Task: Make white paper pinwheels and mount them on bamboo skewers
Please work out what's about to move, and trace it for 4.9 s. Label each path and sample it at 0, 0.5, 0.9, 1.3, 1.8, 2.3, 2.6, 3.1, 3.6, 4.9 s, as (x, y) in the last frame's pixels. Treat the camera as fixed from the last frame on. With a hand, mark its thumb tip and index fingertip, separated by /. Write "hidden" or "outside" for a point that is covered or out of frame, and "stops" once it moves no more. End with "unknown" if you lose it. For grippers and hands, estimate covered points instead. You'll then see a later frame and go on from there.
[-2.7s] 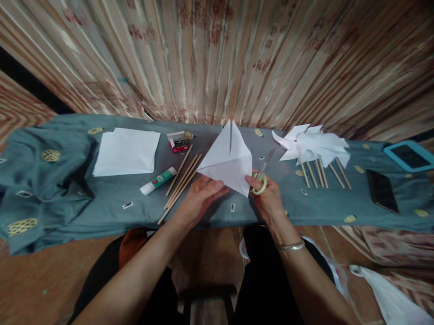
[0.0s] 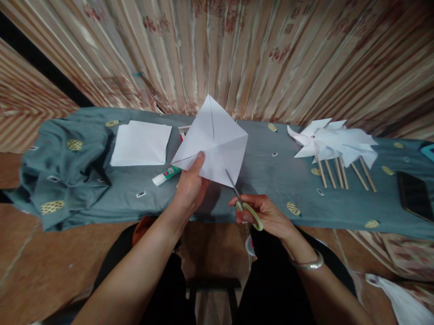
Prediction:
creased white paper square: (214, 145) (212, 146) (211, 146) (214, 147) (219, 151) (218, 150) (221, 154) (221, 153) (224, 156) (224, 157)
left hand: (203, 153)/(202, 144) (201, 153)/(201, 144) (201, 153)/(202, 144) (203, 155)/(204, 147) (209, 158)/(210, 149) (207, 158)/(209, 150) (210, 161)/(212, 154) (211, 160)/(213, 152) (213, 161)/(213, 155) (214, 163)/(214, 155)
right hand: (236, 217)/(230, 206) (234, 216)/(230, 206) (234, 214)/(230, 207) (234, 215)/(231, 207) (237, 212)/(231, 205) (235, 211)/(231, 206) stops

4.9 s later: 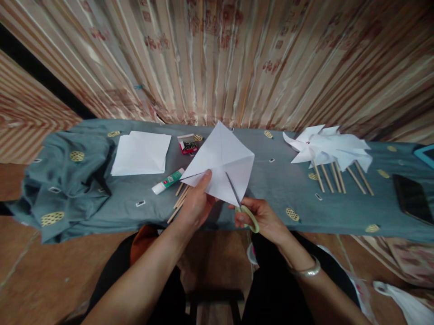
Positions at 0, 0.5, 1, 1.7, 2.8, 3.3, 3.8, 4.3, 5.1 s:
creased white paper square: (222, 165) (223, 166) (222, 167) (220, 181) (221, 172) (195, 155) (204, 157) (206, 157) (207, 158)
green-handled scissors: (240, 204) (240, 204) (239, 205) (285, 182) (256, 175) (229, 206) stops
left hand: (212, 171)/(212, 163) (212, 172)/(213, 164) (209, 171)/(210, 163) (209, 181)/(210, 175) (217, 175)/(217, 165) (189, 159)/(190, 151) (196, 161)/(198, 153) (198, 162)/(202, 159) (199, 164)/(202, 161)
right hand: (233, 217)/(231, 212) (232, 220)/(232, 212) (232, 220)/(230, 214) (268, 193)/(269, 181) (236, 181)/(244, 175) (224, 219)/(219, 214) stops

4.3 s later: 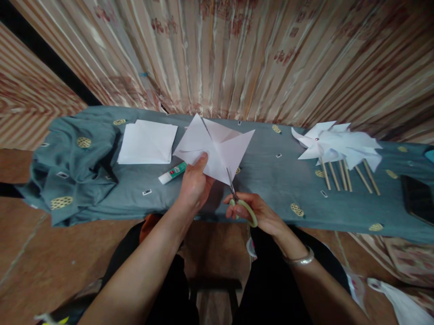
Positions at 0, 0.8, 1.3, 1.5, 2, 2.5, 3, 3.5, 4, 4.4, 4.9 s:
creased white paper square: (215, 148) (216, 149) (213, 148) (212, 148) (210, 148) (210, 148) (212, 150) (214, 150) (219, 153) stops
left hand: (207, 153)/(210, 149) (208, 155)/(211, 151) (207, 155)/(209, 151) (206, 155)/(208, 152) (204, 155)/(205, 148) (203, 156)/(205, 148) (206, 158)/(208, 149) (209, 160)/(210, 151) (211, 162)/(213, 155) (211, 163)/(213, 157) (215, 165)/(216, 157)

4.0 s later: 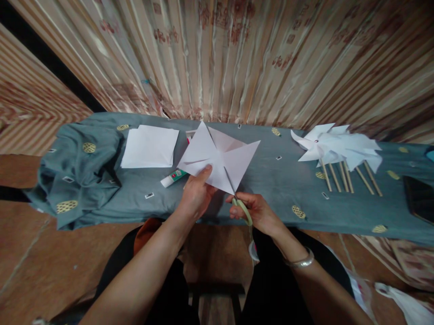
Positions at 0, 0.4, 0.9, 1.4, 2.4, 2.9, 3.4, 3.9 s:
green-handled scissors: (235, 197) (235, 197) (235, 197) (236, 196) (236, 196) (236, 196) (237, 195) (253, 207)
left hand: (212, 165)/(214, 158) (212, 166)/(214, 160) (216, 168)/(217, 160) (217, 168)/(217, 163) (218, 170)/(219, 164) (218, 171)/(219, 164) (219, 170)/(219, 166) (215, 161)/(215, 153)
right hand: (226, 213)/(227, 205) (225, 214)/(227, 205) (225, 212)/(227, 205) (224, 211)/(227, 205) (225, 208)/(227, 206) (225, 209)/(228, 206) (225, 207)/(228, 206) (249, 227)/(245, 214)

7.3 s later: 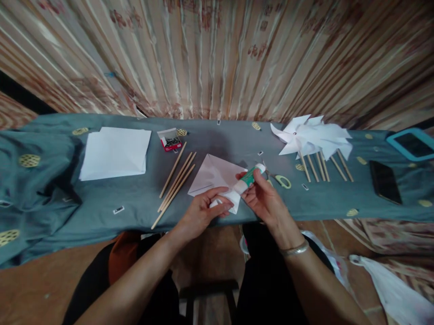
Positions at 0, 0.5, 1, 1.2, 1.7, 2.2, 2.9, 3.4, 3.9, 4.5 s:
green and white glue stick: (250, 178) (246, 175) (235, 171) (232, 171) (233, 170) (233, 171) (232, 173) (231, 173) (229, 174) (228, 176)
white glue stick cap: (216, 203) (209, 186) hidden hidden hidden hidden hidden hidden hidden hidden
left hand: (235, 205)/(233, 193) (212, 195)/(223, 188) (217, 197)/(221, 189) (219, 195)/(222, 188) stops
right hand: (253, 170)/(246, 176) (248, 170)/(242, 175) (229, 174)/(231, 170) (226, 175)/(228, 171) (225, 175)/(227, 171) (223, 178)/(227, 174) (223, 180)/(226, 174) (221, 179)/(224, 174) (220, 180)/(221, 174) (219, 181)/(220, 175)

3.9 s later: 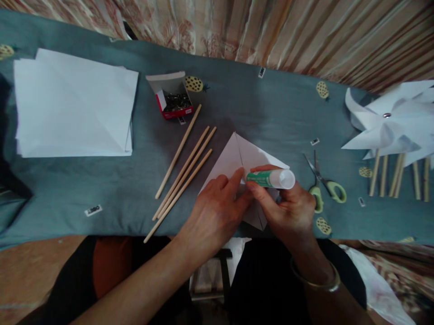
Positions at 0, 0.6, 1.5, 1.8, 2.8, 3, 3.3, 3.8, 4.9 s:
green and white glue stick: (269, 180) (267, 183) (270, 186) (271, 186) (276, 182) (275, 180) (276, 177) (304, 172) (267, 202)
white glue stick cap: hidden hidden hidden hidden hidden hidden hidden (231, 188) (236, 204)
left hand: (246, 201)/(251, 191) (244, 200)/(248, 192) (244, 201)/(247, 193) (244, 201)/(248, 193) (244, 202)/(249, 194) (245, 201)/(249, 194) (244, 202)/(250, 195) (240, 198)/(246, 162) (234, 214)/(251, 178)
right hand: (251, 185)/(253, 174) (249, 187)/(252, 176) (252, 190)/(255, 179) (253, 190)/(257, 179) (259, 187)/(260, 177) (257, 184)/(259, 175) (259, 182)/(259, 174) (314, 166)/(288, 168) (270, 210)/(261, 196)

